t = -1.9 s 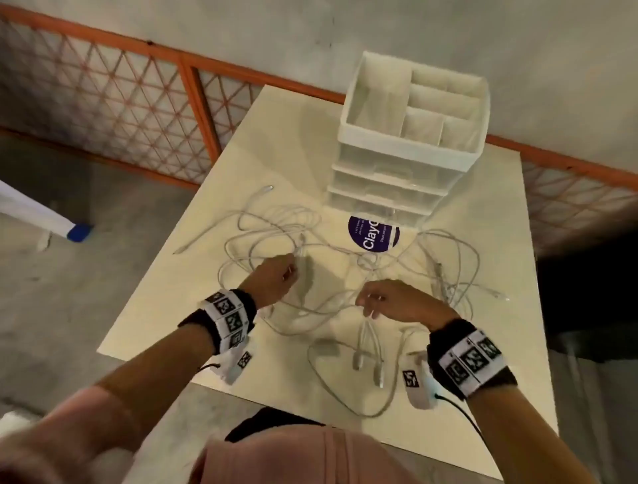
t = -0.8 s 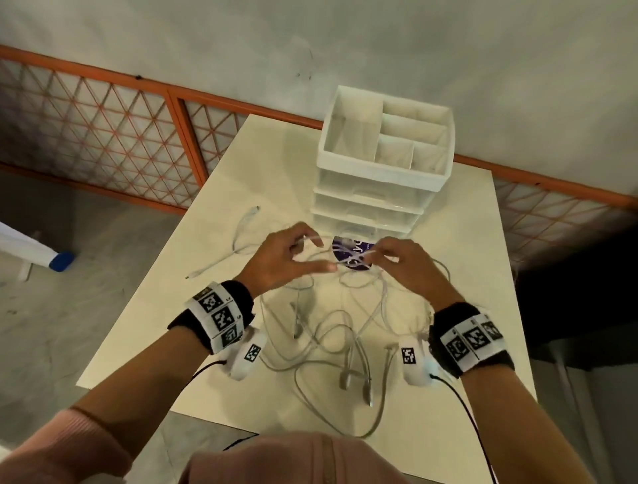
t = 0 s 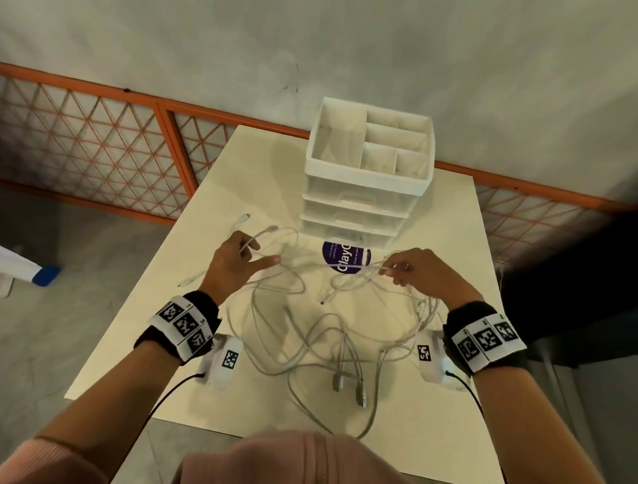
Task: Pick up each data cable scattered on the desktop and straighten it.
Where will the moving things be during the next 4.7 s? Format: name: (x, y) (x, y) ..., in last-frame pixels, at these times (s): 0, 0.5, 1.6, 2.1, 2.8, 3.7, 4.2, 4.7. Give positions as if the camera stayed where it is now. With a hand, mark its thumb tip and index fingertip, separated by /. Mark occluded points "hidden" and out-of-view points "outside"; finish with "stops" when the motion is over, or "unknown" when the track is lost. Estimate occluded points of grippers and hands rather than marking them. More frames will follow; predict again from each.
bunch of grey-white data cables: (319, 269) (331, 237) (327, 219) (338, 225) (340, 220) (360, 210) (341, 225) (353, 286)
left hand: (276, 256)/(256, 251) (314, 220)/(296, 225) (304, 205)/(289, 215) (341, 233)/(327, 229) (325, 186)/(309, 194) (346, 185)/(325, 196) (325, 223)/(292, 217) (320, 291)/(291, 271)
right hand: (385, 272)/(381, 272) (359, 269)/(364, 284) (349, 283)/(344, 281) (354, 231)/(342, 222) (377, 296)/(381, 290) (347, 280)/(348, 261) (364, 223)/(379, 241) (408, 284)/(417, 282)

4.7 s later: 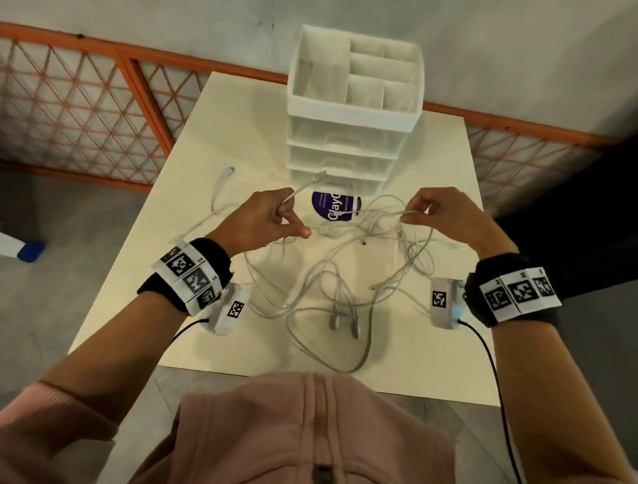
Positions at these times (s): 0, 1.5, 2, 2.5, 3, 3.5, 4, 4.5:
bunch of grey-white data cables: (344, 226) (323, 212) (313, 179) (320, 193) (301, 153) (342, 144) (323, 135) (355, 146)
left hand: (310, 232)/(279, 212) (322, 208)/(329, 211) (320, 145)/(323, 159) (314, 205)/(306, 203) (237, 163)/(231, 167) (333, 147)/(329, 165) (266, 149)/(238, 133) (330, 146)/(326, 165)
right hand: (399, 220)/(407, 218) (328, 193)/(338, 165) (293, 244)/(284, 208) (333, 197)/(347, 201) (389, 165)/(387, 192) (352, 150)/(356, 171) (387, 171)/(385, 191) (363, 175)/(364, 188)

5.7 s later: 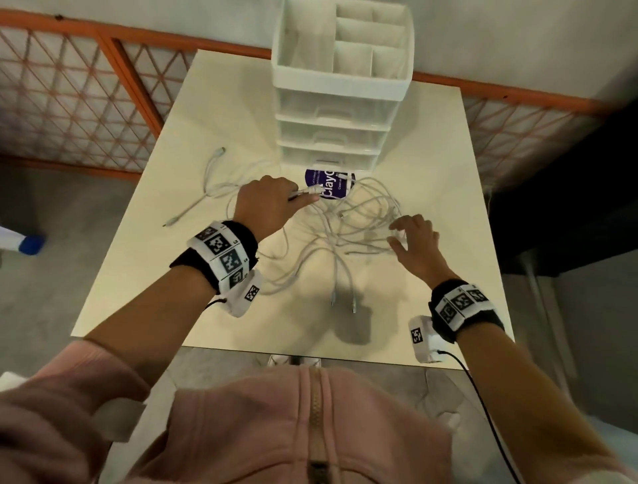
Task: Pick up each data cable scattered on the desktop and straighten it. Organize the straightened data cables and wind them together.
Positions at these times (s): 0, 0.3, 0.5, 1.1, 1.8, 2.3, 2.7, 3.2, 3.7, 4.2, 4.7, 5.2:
bunch of grey-white data cables: (321, 210) (322, 212) (323, 204) (312, 163) (263, 170) (266, 61) (267, 107) (287, 94) (274, 57) (296, 53) (296, 67) (321, 114)
left hand: (319, 194)/(282, 208) (322, 191)/(289, 207) (317, 186)/(295, 193) (328, 174)/(321, 190) (281, 123)/(263, 130) (230, 55)/(239, 84) (237, 129)/(219, 119) (304, 114)/(301, 128) (218, 66)/(216, 87) (317, 107)/(316, 93) (238, 32)/(247, 61) (249, 124)/(242, 141)
right hand: (394, 242)/(394, 234) (358, 298)/(352, 292) (349, 272)/(348, 265) (315, 146)/(325, 149) (309, 183)/(313, 191) (311, 170)/(322, 177) (344, 91)/(335, 129) (310, 97)/(309, 129) (336, 146)/(339, 173) (303, 68)/(310, 97) (352, 174)/(356, 192) (414, 104)/(422, 123)

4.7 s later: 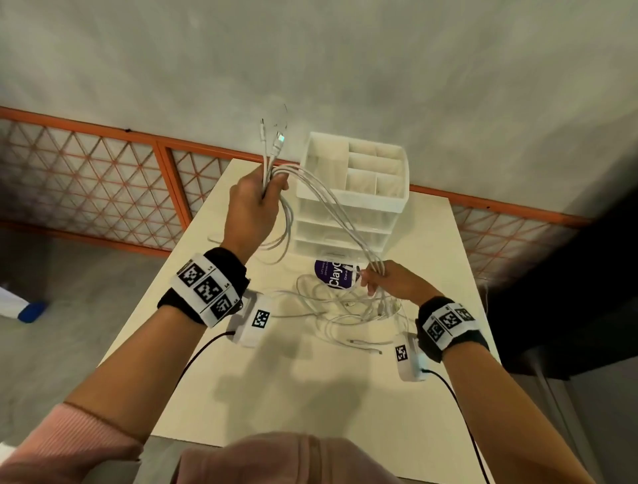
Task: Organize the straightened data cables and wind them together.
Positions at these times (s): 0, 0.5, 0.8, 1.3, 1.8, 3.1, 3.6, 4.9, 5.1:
bunch of grey-white data cables: (324, 200) (340, 232) (343, 241) (338, 272) (320, 396) (319, 401) stops
bunch of white data cables: (347, 304) (347, 304) (347, 304) (347, 304) (347, 304) (318, 258) (283, 256) (269, 225) (263, 227)
left hand: (281, 170)/(284, 187) (278, 229)/(269, 241) (273, 234)/(261, 246) (278, 262)/(263, 269) (251, 389)/(251, 376) (318, 268)/(315, 289) (292, 252)/(273, 264) (268, 213)/(273, 228) (264, 214)/(261, 234)
right hand: (359, 271)/(363, 288) (411, 221)/(419, 236) (411, 238)/(416, 268) (406, 237)/(399, 254) (385, 375)/(402, 389) (317, 241)/(332, 230) (326, 295)/(330, 302) (330, 267)/(342, 285) (361, 291)/(355, 304)

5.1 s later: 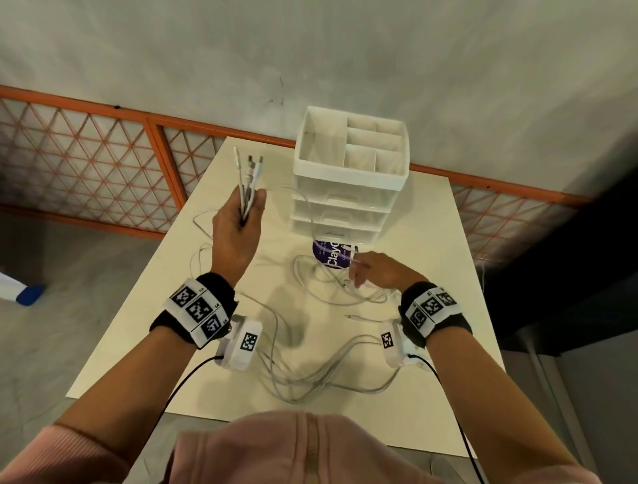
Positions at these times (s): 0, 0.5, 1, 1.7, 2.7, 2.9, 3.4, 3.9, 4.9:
bunch of white data cables: (259, 205) (309, 276) (309, 283) (303, 218) (292, 231) (266, 230) (310, 205) (277, 206) (311, 207)
left hand: (260, 190)/(257, 211) (297, 293)/(285, 302) (300, 328)/(291, 310) (309, 216)/(300, 234) (298, 203)/(302, 228) (261, 186)/(258, 215) (327, 222)/(325, 212) (279, 204)/(270, 221) (313, 204)/(303, 215)
right hand: (359, 270)/(353, 282) (397, 305)/(405, 327) (380, 324)/(378, 317) (349, 232)/(340, 225) (316, 214)/(307, 250) (350, 242)/(360, 278) (340, 175)/(345, 189) (366, 263)/(370, 266) (345, 236)/(342, 243)

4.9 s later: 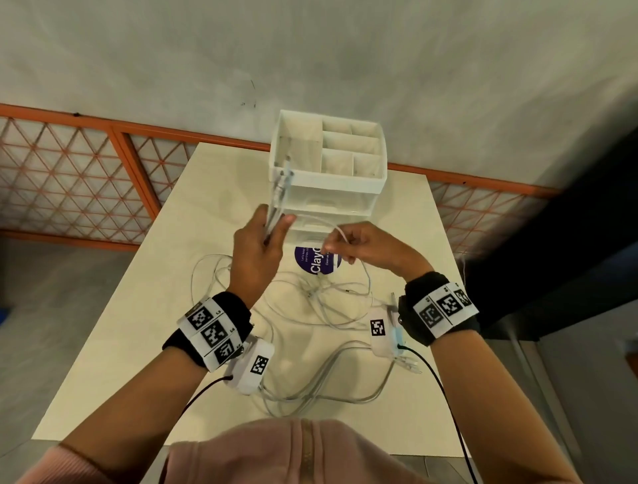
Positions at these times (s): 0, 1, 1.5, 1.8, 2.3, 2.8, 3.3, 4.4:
bunch of white data cables: (289, 218) (286, 281) (279, 261) (284, 257) (284, 251) (299, 249) (304, 242) (316, 243)
left hand: (291, 216)/(281, 228) (282, 308)/(265, 302) (283, 262)/(275, 283) (287, 264)/(286, 280) (288, 237)/(303, 248) (301, 250)/(311, 268) (305, 242)/(321, 253) (319, 246)/(326, 266)
right hand: (326, 246)/(324, 253) (372, 345)/(382, 342) (364, 295)/(365, 292) (352, 284)/(352, 283) (299, 277)/(303, 269) (304, 227)/(304, 212) (319, 213)/(315, 208) (322, 220)/(316, 213)

